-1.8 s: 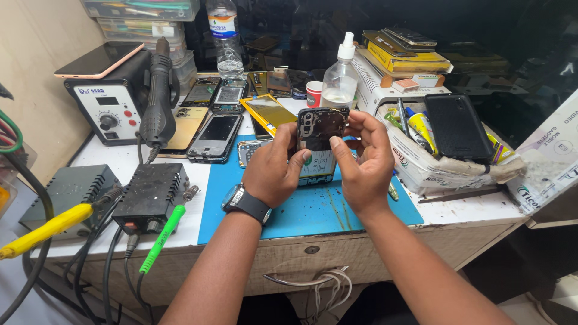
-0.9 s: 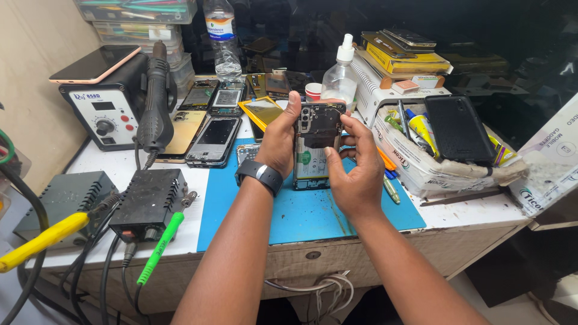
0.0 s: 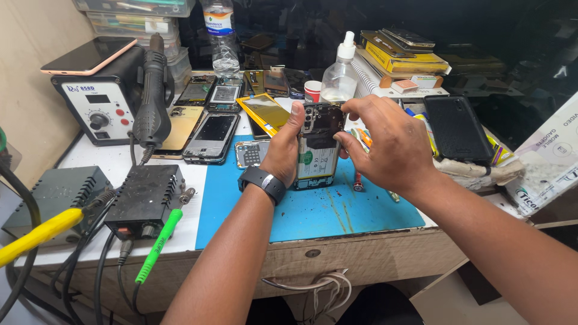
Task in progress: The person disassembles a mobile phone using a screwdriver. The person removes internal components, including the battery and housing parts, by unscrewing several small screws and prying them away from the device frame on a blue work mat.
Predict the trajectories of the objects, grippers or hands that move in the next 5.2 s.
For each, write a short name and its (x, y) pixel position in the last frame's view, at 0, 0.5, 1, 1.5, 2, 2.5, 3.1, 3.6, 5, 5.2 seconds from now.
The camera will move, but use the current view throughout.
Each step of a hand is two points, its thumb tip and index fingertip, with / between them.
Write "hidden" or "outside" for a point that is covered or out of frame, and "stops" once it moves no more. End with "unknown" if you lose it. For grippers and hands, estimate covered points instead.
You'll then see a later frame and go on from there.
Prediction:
red precision screwdriver: (358, 174) (358, 174) (358, 174) (358, 174) (358, 174) (358, 174) (358, 174) (358, 174) (344, 133) (343, 134)
right hand: (339, 137)/(348, 110) (322, 135)/(351, 110) (326, 131)/(354, 120) (337, 139)/(348, 112) (339, 135)/(349, 110) (333, 140)/(348, 112) (316, 136)/(352, 113) (350, 170)/(355, 163) (346, 145)/(360, 144) (345, 143)/(356, 142)

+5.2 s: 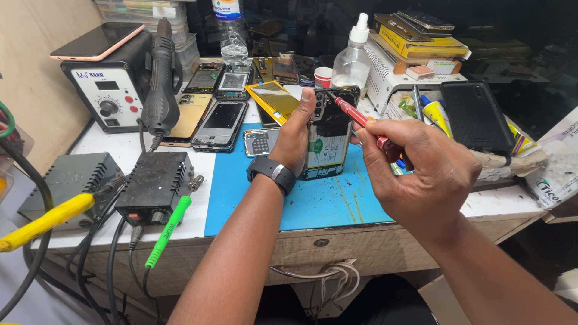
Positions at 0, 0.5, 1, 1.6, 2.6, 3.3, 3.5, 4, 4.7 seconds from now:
red precision screwdriver: (360, 118) (360, 120) (359, 124) (362, 116) (370, 117) (371, 118) (366, 119) (367, 118) (373, 124)
right hand: (361, 129)/(374, 127) (361, 132)/(374, 129) (345, 124)/(353, 119) (338, 124)/(364, 105) (353, 110)/(367, 102) (359, 110)/(371, 97) (353, 123)/(371, 105) (361, 120)/(371, 101) (362, 122)/(374, 118)

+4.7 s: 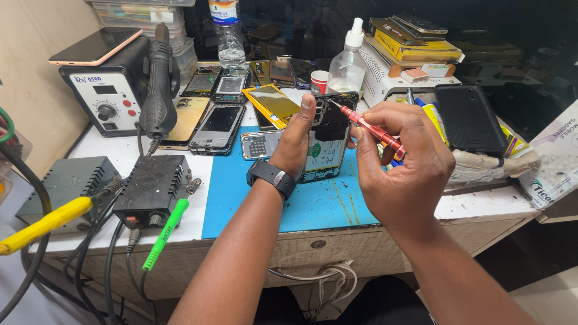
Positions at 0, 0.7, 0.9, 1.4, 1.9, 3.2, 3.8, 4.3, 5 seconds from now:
opened smartphone with exposed battery: (329, 137) (324, 136) (325, 136) (274, 105) (281, 108) (318, 138) stops
red precision screwdriver: (368, 127) (405, 125) (394, 124) (339, 134) (351, 133) hidden (364, 153) stops
black motherboard cover plate: (333, 113) (328, 110) (328, 110) (260, 81) (270, 85) (322, 112) (327, 126) (358, 126) (356, 139)
left hand: (305, 95)/(348, 111) (300, 93)/(346, 106) (296, 93)/(344, 107) (216, 89)/(279, 76) (232, 86)/(289, 79) (285, 92)/(330, 102) (284, 91)/(323, 98) (285, 89)/(337, 103) (285, 88)/(338, 104)
right hand: (357, 125)/(369, 122) (395, 120)/(406, 122) (384, 122)/(392, 120) (331, 141)/(335, 133) (345, 136)/(349, 129) (328, 136)/(353, 85) (342, 134)/(349, 127) (367, 118)/(375, 107) (368, 126)/(369, 122)

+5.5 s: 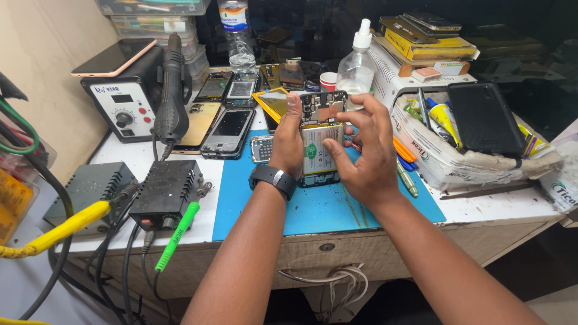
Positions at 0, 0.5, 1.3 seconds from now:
left hand: (286, 95)/(322, 99) (290, 97)/(324, 105) (296, 100)/(332, 110)

